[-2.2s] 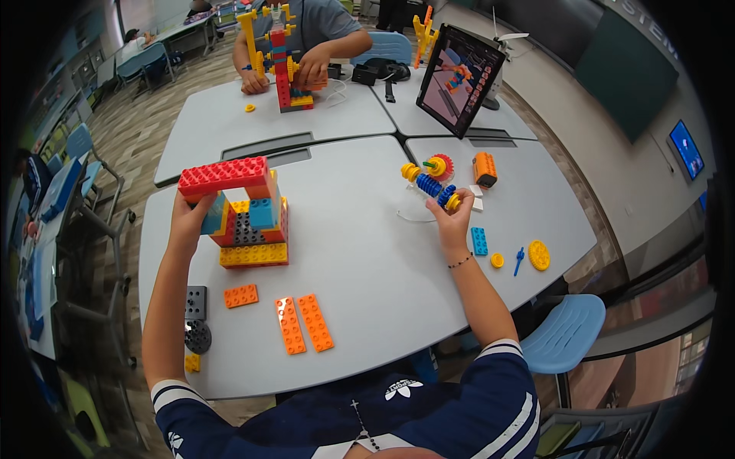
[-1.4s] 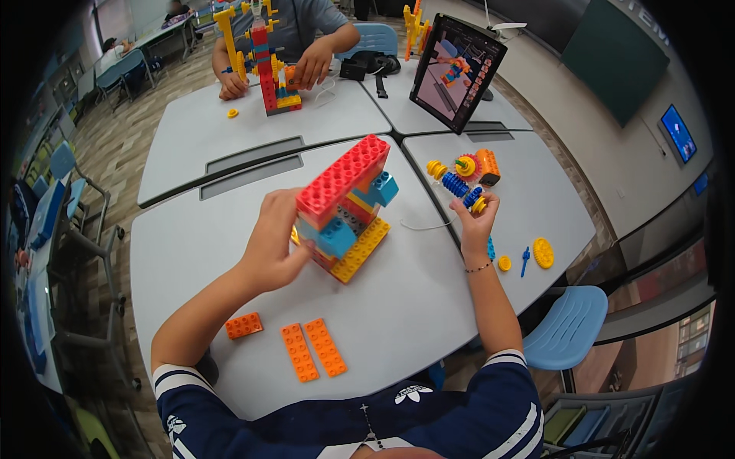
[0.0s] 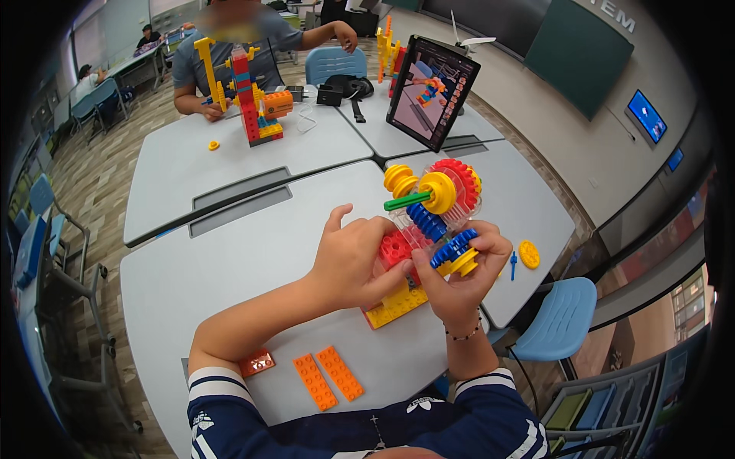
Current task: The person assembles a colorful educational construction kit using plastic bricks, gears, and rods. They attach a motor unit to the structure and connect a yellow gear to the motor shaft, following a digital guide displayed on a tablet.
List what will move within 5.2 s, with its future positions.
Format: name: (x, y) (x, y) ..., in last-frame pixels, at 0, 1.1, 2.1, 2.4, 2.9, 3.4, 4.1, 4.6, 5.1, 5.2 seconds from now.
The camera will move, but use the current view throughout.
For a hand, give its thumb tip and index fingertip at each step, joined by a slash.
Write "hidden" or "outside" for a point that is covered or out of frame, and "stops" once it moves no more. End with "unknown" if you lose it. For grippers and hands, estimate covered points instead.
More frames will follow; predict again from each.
red and yellow brick frame: (396, 281) (410, 266) (307, 224) stops
clear gearbox with gears and axles: (434, 210) (514, 240) (452, 256) (506, 207) (535, 220) (487, 237) (458, 261) (400, 274) (345, 276) (342, 279)
light blue studded plate: (479, 253) (479, 253) (479, 253) (479, 253) (470, 247) (463, 254) (446, 323) (407, 390) (379, 367) (377, 365)
thin white string: hidden hidden hidden (429, 229) (448, 237) hidden hidden hidden hidden hidden
left hand: (405, 265)/(389, 234) (394, 264)/(391, 247) (367, 309)/(372, 293) (443, 283)/(436, 262) (472, 263)/(463, 231) (453, 273)/(467, 195) (459, 330)/(462, 275) (445, 393)/(427, 329) (364, 330)/(343, 333) (371, 344)/(348, 345)
right hand: (414, 254)/(471, 242) (500, 265)/(531, 261) (453, 280)/(476, 261) (522, 226)/(515, 215) (538, 232)/(532, 221) (474, 257)/(504, 247) (446, 302)/(453, 248) (406, 347)/(358, 270) (366, 337)/(324, 282) (364, 344)/(324, 288)

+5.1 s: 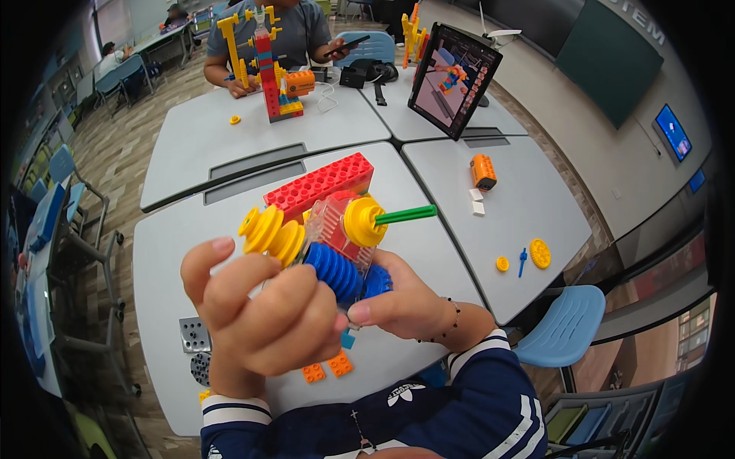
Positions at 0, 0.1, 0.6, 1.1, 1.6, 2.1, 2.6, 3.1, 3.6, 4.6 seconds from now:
red and yellow brick frame: (316, 197) (316, 197) (316, 197) (316, 197) (316, 197) (316, 197) (316, 197) (316, 197) (316, 197) (323, 230)
clear gearbox with gears and axles: (333, 247) (331, 250) (330, 247) (307, 231) (351, 241) (360, 244) (361, 247) (349, 249) (421, 203) (307, 135)
light blue studded plate: (346, 336) (344, 334) (338, 323) (330, 311) hidden hidden hidden (319, 320) (367, 238) (295, 180)
left hand: (341, 300)/(320, 300) (347, 316)/(325, 314) (346, 311)/(322, 305) (315, 285)/(290, 282) (376, 288)/(347, 281) (383, 300)/(352, 292) (381, 314)/(348, 295) (301, 377)/(310, 282) (361, 236)/(334, 199) (303, 207)/(283, 181)
right hand: (347, 311)/(318, 254) (344, 318)/(317, 261) (341, 322)/(317, 256) (357, 320)/(389, 276) (369, 319)/(386, 288) (363, 324)/(377, 310) (365, 326)/(383, 309) (400, 269)/(348, 244) (422, 240)/(392, 191) (293, 154)/(312, 159)

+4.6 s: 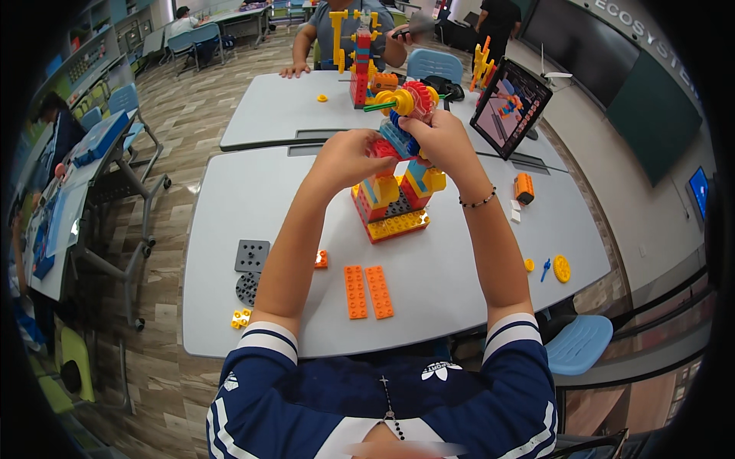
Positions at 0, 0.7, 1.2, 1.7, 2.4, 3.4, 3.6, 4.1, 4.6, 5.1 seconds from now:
red and yellow brick frame: (394, 195) (391, 195) (389, 194) (391, 195) (391, 200) (411, 198) (412, 195) (422, 201) (429, 199) (428, 201)
clear gearbox with gears and axles: (410, 112) (412, 116) (407, 118) (409, 118) (408, 117) (425, 129) (424, 132) (448, 148) (453, 149) (453, 150)
light blue studded plate: (395, 140) (396, 144) (394, 144) (394, 143) (393, 145) (406, 148) (406, 152) (434, 172) stops
left hand: (391, 165)/(376, 145) (397, 166)/(377, 157) (397, 168)/(379, 158) (394, 162)/(374, 149) (389, 167)/(373, 148) (401, 171)/(391, 138) (403, 178)/(391, 146) (413, 199)/(407, 168) (409, 207)/(412, 173) (405, 208)/(412, 190)
right hand: (399, 121)/(407, 132) (404, 122)/(413, 142) (404, 123)/(416, 144) (401, 121)/(409, 137) (402, 124)/(413, 144) (415, 155)/(431, 156) (421, 163)/(433, 155) (473, 174)/(462, 154) (481, 177)/(469, 154) (481, 177)/(469, 154)

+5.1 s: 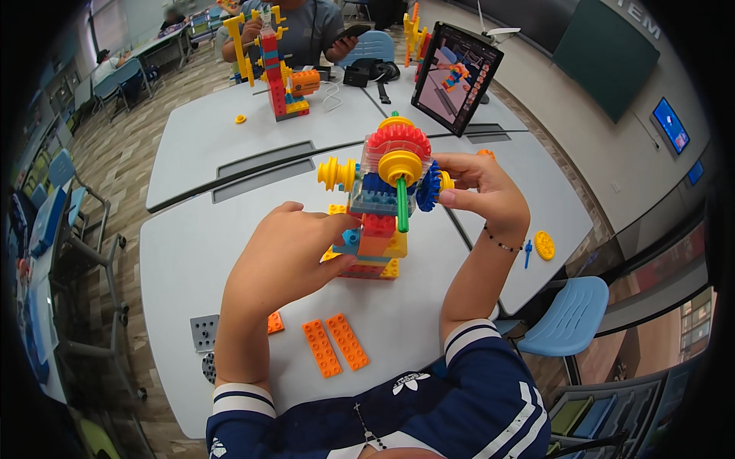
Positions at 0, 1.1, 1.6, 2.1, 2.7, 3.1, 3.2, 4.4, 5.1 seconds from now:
clear gearbox with gears and axles: (393, 166) (395, 164) (393, 167) (391, 166) (355, 172) (350, 168) (352, 169) (352, 173) (348, 167)
light blue studded plate: (377, 204) (376, 202) (381, 203) (380, 204) (344, 193) hidden hidden hidden hidden
left hand: (346, 256)/(351, 230) (389, 234)/(374, 161) (391, 235)/(382, 157) (384, 235)/(382, 157) (266, 186)/(320, 122) (249, 178)/(313, 121) (248, 176)/(313, 121) (242, 164)/(314, 121) (270, 159)/(289, 108)
right hand: (435, 198)/(415, 163) (420, 167)/(400, 110) (413, 164)/(387, 111) (412, 164)/(386, 114) (361, 177)/(379, 121) (354, 171)/(379, 117) (354, 170)/(380, 117) (360, 177)/(382, 120) (411, 192)/(408, 158)

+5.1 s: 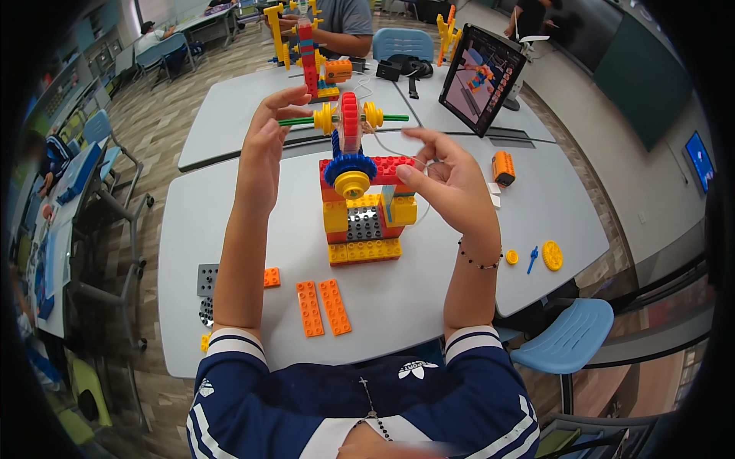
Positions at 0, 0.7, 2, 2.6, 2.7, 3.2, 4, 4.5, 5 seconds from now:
thin white string: (396, 149) (480, 163) (397, 63) (424, 178) (429, 204) (419, 197) (386, 174) stops
left hand: (279, 123)/(304, 87) (344, 124)/(355, 92) (353, 129)/(352, 103) (351, 132)/(357, 106) (358, 136)/(366, 108) (362, 130)/(367, 102) (345, 110)/(356, 80) (361, 145)/(366, 94) (364, 142)/(364, 94)
right hand: (402, 166)/(406, 138) (466, 119)/(449, 127) (398, 51)/(397, 57) (375, 130)/(382, 129) (393, 139)/(398, 138) (377, 205)/(381, 202) (374, 137)/(380, 108) (370, 143)/(377, 111) (373, 145)/(378, 112)

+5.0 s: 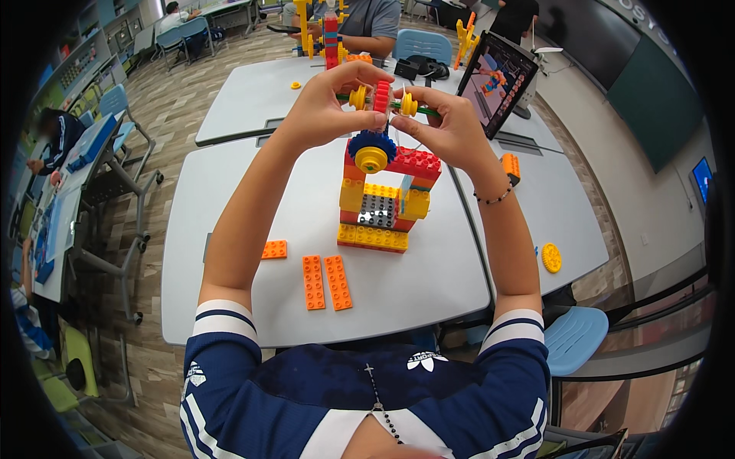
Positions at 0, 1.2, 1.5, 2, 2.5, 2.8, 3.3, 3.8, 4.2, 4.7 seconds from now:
thin white string: (408, 147) (471, 111) (447, 68) (417, 135) (421, 132) (418, 167) (433, 175) (442, 255) (460, 209) (408, 87)
left hand: (383, 123)/(386, 82) (392, 112)/(393, 94) (390, 112)/(393, 97) (381, 110)/(388, 95) (395, 109)/(394, 93) (400, 108)/(395, 90) (397, 106)/(395, 88) (394, 107)/(388, 90) (397, 107)/(392, 91) (400, 109)/(389, 92)
right hand: (391, 127)/(397, 100) (485, 103)/(484, 111) (464, 46)/(459, 56) (371, 95)/(383, 93) (424, 152)/(437, 153) (406, 200)/(410, 184) (400, 112)/(391, 110) (392, 136)/(388, 132) (417, 118)/(423, 118) (395, 69)/(395, 68)

